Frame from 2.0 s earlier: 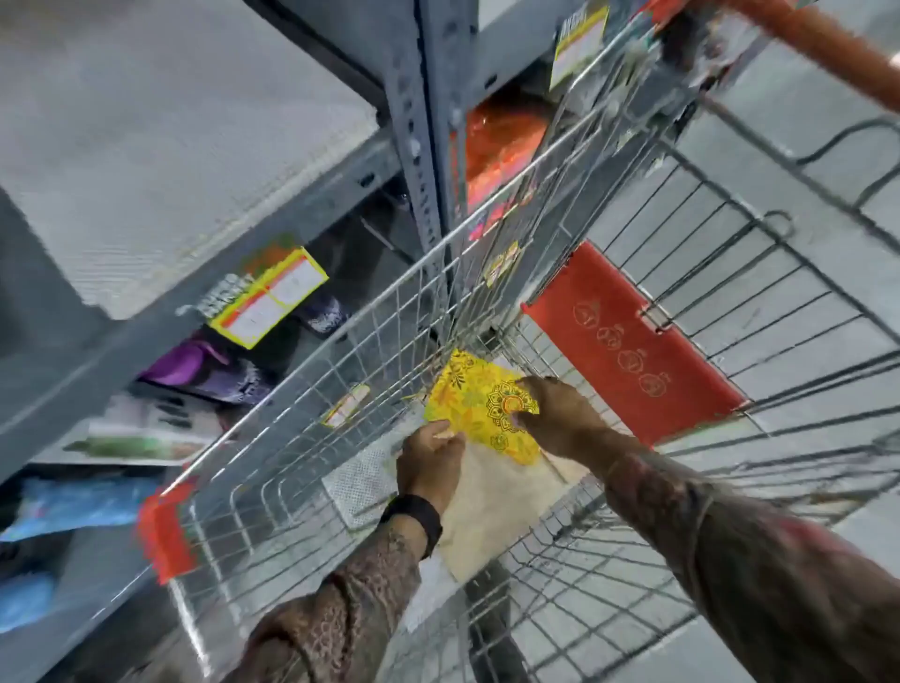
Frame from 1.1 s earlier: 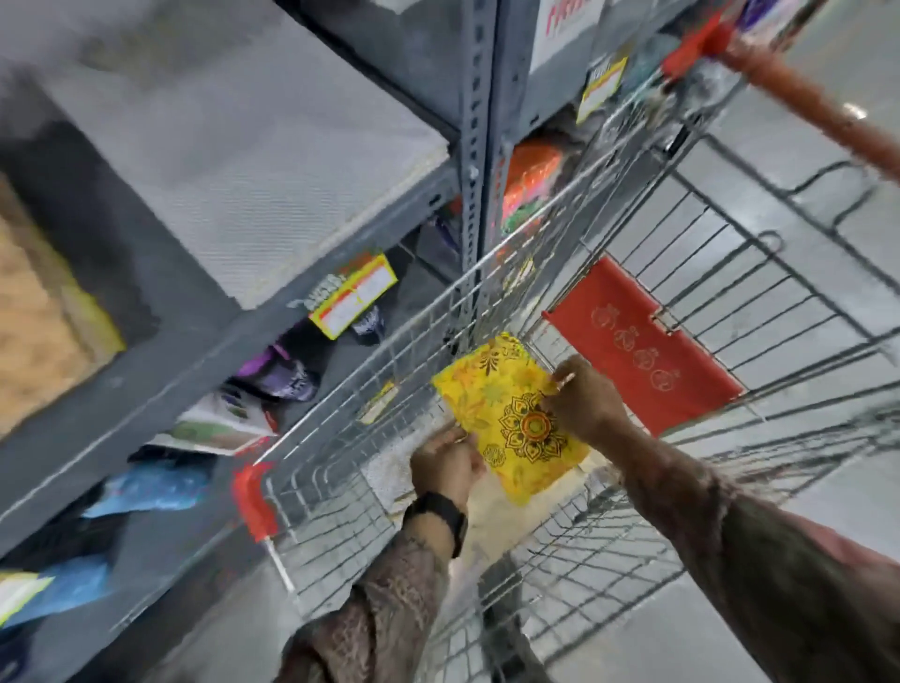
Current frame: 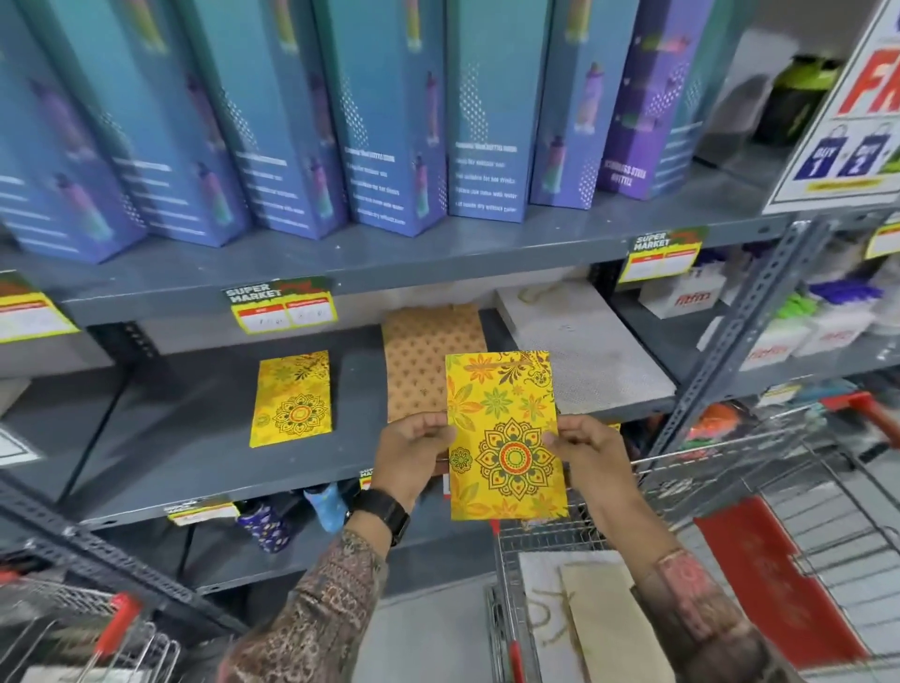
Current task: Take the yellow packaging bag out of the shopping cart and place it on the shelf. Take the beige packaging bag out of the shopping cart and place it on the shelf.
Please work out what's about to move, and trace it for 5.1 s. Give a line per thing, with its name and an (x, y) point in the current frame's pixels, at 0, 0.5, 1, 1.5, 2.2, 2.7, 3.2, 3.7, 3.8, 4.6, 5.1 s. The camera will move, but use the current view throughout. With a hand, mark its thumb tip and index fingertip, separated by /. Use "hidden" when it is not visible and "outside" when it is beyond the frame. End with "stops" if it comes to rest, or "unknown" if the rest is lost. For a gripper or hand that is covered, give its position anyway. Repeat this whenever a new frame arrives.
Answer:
yellow floral packaging bag: (505, 435) (321, 419) (295, 401) stops
beige packaging bag: (615, 627) (615, 627) (615, 627) (615, 627) (615, 627) (615, 627) (617, 608) (618, 531) (620, 511) (571, 467) (533, 438)
left hand: (452, 438)/(454, 432) (274, 422)/(272, 419) (250, 410)/(253, 397) (252, 407)/(252, 398) (592, 564)/(589, 559) (635, 639)/(622, 657) (616, 640)/(627, 654) (570, 547)/(567, 560) (569, 510)/(561, 512) (513, 458)/(505, 434) (477, 421)/(465, 408)
right hand: (543, 440)/(547, 428) (348, 421)/(350, 408) (318, 402)/(322, 395) (331, 396)/(340, 386) (653, 575)/(657, 569) (640, 590)/(628, 554) (629, 564)/(631, 561) (673, 514)/(680, 518) (677, 494)/(688, 502) (646, 477)/(637, 469) (585, 455)/(578, 427)

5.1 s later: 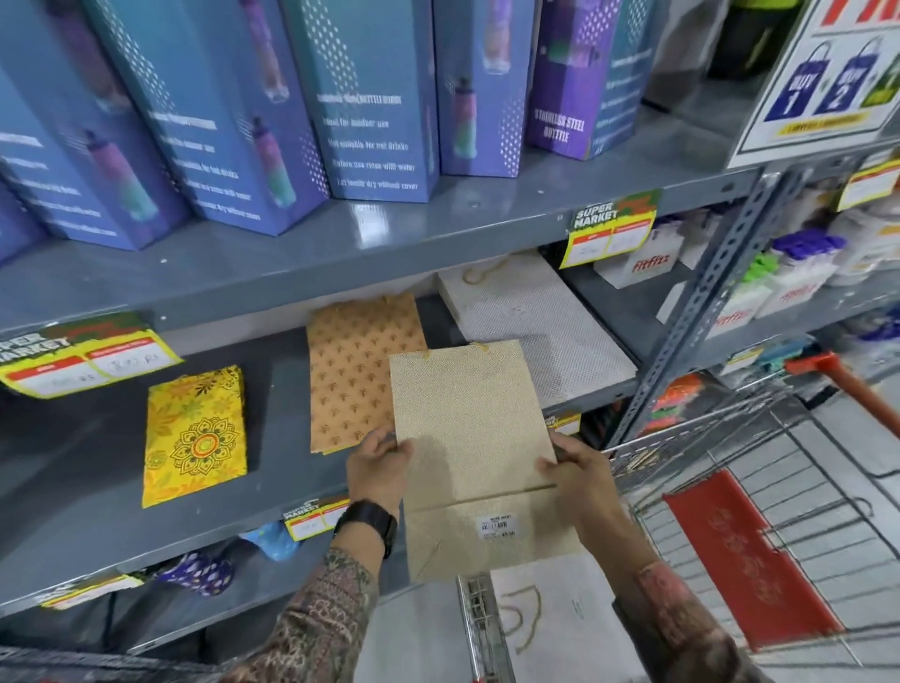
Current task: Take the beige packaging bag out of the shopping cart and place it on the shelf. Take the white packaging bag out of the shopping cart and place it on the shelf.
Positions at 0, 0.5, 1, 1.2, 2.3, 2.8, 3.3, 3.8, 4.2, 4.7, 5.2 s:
beige packaging bag: (478, 458) (456, 418) (376, 393) (374, 396) (435, 458) (386, 387) (377, 377) (365, 374) stops
white packaging bag: (565, 622) (565, 622) (565, 622) (565, 622) (565, 622) (565, 622) (565, 622) (565, 622) (565, 622) (565, 622) (624, 553)
left hand: (412, 444)/(399, 428) (392, 432)/(388, 415) (311, 420)/(302, 395) (315, 415)/(303, 382) (345, 485)/(350, 472) (310, 402)/(307, 389) (319, 389)/(310, 383) (497, 486)/(501, 474) (536, 597)/(535, 605) (510, 619)/(486, 626) (513, 602)/(500, 610)
right hand: (539, 469)/(529, 439) (510, 418)/(510, 396) (426, 390)/(435, 374) (419, 395)/(437, 368) (481, 419)/(483, 425) (425, 377)/(435, 370) (415, 365)/(428, 354) (584, 474)/(580, 463) (620, 583)/(624, 564) (582, 580)/(572, 535) (600, 555)/(594, 537)

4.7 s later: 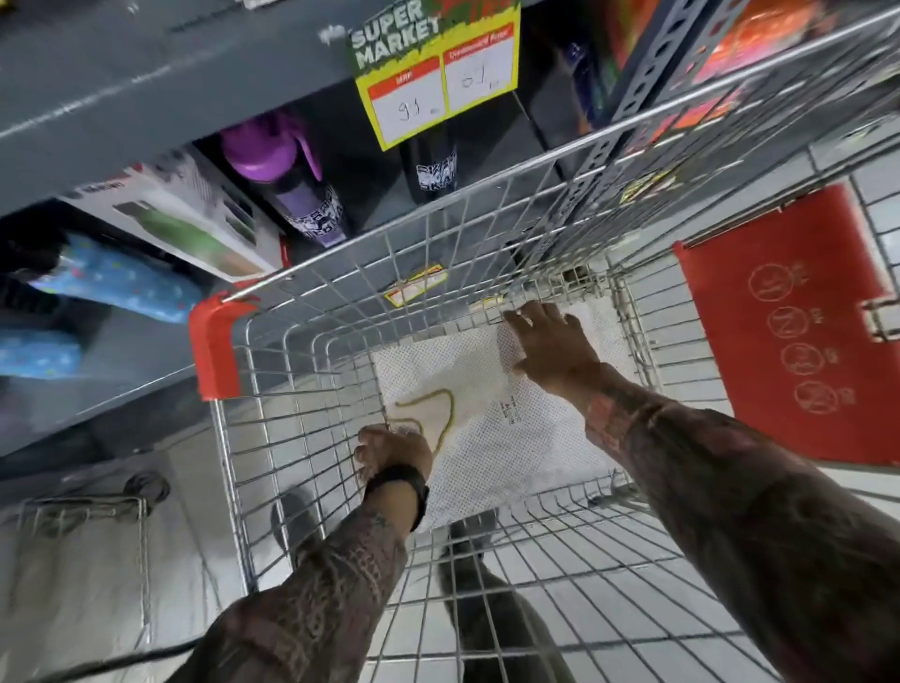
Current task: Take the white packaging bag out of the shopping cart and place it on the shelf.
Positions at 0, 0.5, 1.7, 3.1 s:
white packaging bag: (503, 415) (536, 425) (72, 150) outside
left hand: (405, 433)/(374, 440) (389, 431)/(376, 435) outside unknown
right hand: (518, 374)/(512, 314) (543, 355)/(538, 324) unknown

